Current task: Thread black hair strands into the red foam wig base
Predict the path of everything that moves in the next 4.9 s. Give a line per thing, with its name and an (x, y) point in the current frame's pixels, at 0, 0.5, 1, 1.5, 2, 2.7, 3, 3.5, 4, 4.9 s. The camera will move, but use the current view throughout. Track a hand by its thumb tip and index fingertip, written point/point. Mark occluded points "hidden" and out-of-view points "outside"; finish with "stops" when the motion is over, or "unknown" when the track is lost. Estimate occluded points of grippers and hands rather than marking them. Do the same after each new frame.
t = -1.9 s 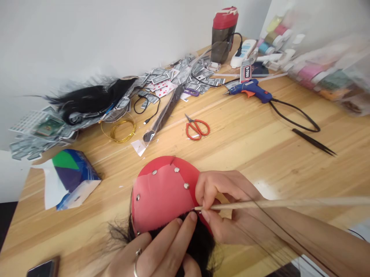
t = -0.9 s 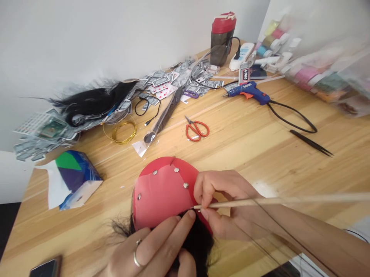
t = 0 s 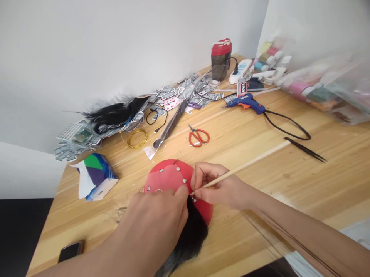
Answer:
long wooden stick: (242, 167) (239, 167) (239, 168) (252, 184) (250, 177) (262, 206) (264, 205) (255, 189) (266, 204) (246, 184)
small bundle of black hair: (121, 213) (109, 214) hidden hidden hidden (170, 202) (170, 202) (161, 195) (161, 196) (163, 198)
red foam wig base with black hair: (179, 199) (179, 198) (173, 199) (170, 199) (172, 195) (173, 196) (173, 197) (174, 201) (173, 201) (172, 199)
left hand: (171, 200)/(173, 212) (154, 218)/(168, 231) (171, 210)/(184, 217) (167, 206)/(181, 213) (166, 203)/(178, 209) (165, 198)/(173, 210) (166, 197)/(175, 208) (157, 187)/(166, 200) (154, 191)/(164, 206) (158, 192)/(164, 211)
right hand: (194, 197)/(201, 189) (194, 196)/(200, 190) (193, 197)/(200, 190) (193, 202)/(201, 199) (194, 199)/(202, 195) (197, 198)/(203, 204) (199, 200)/(205, 203) (192, 201)/(202, 198) (193, 202)/(197, 203) (191, 197)/(203, 198)

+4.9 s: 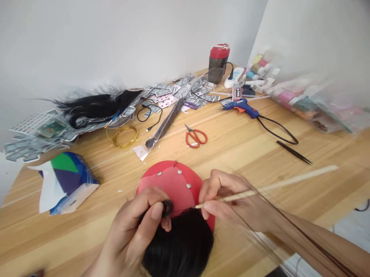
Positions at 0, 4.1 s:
small bundle of black hair: (166, 208) (162, 232)
red foam wig base with black hair: (176, 209) (166, 232)
left hand: (160, 201)/(167, 224) (159, 233)/(170, 239)

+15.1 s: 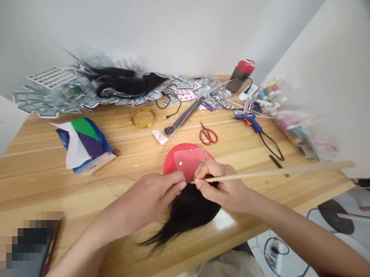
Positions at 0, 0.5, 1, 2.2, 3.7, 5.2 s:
long wooden stick: (272, 172) (261, 169) (257, 166) (258, 167) (272, 189) (263, 168)
small bundle of black hair: hidden hidden hidden (174, 194) (169, 173) (172, 173)
left hand: (185, 185)/(177, 198) (182, 181)/(179, 194) (180, 185)/(177, 194) (182, 189)/(175, 200) (173, 167)/(173, 177) (180, 169)/(174, 177)

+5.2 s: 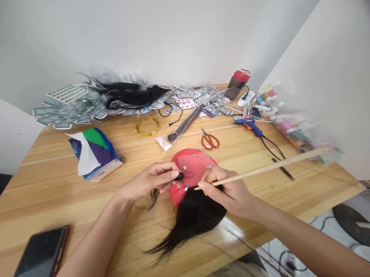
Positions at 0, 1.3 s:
small bundle of black hair: (176, 177) (150, 162)
left hand: (184, 172)/(179, 181) (155, 158)/(146, 174)
right hand: (200, 183)/(210, 193) (197, 173)/(204, 182)

